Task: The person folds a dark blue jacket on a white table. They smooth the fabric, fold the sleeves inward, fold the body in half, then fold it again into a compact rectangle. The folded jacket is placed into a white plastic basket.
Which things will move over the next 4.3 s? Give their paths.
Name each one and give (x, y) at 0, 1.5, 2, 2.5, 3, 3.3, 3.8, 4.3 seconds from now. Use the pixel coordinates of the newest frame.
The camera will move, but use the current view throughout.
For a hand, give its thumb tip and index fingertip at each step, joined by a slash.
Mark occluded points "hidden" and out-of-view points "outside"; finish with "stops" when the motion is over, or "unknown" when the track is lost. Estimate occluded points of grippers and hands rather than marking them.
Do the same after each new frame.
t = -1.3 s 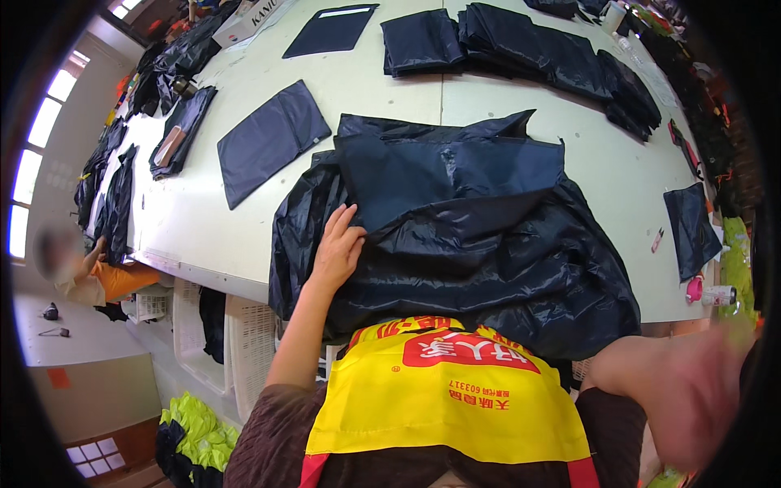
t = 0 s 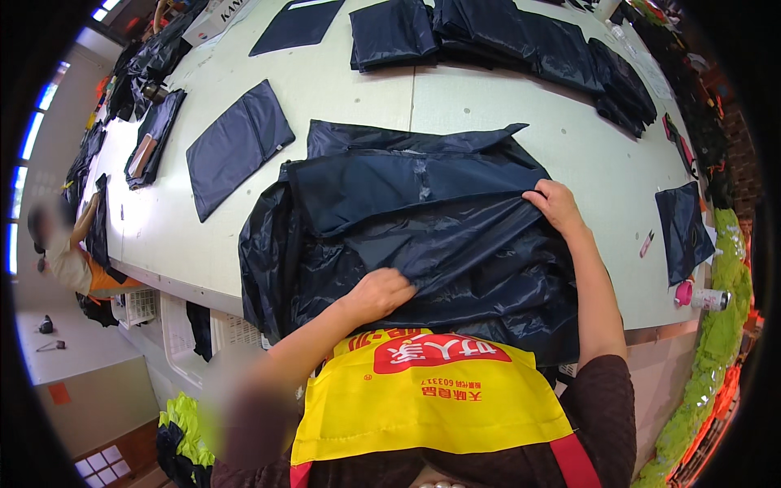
dark blue jacket: (415, 238) (415, 236) (413, 226) (414, 227) (451, 240) (430, 238) (411, 229) hidden
small pink thread snips: (647, 244) (647, 244) (647, 244) (647, 244) (647, 244) (636, 225) (466, 152) (448, 147)
left hand: (409, 296)/(412, 289) (399, 251)/(389, 212) stops
right hand: (519, 201)/(535, 201) (433, 158)/(433, 153) (443, 125)/(445, 126) (470, 128)/(467, 128) (639, 245)/(652, 256) (639, 233)/(634, 234) (473, 159)/(481, 157) (454, 154)/(465, 153)

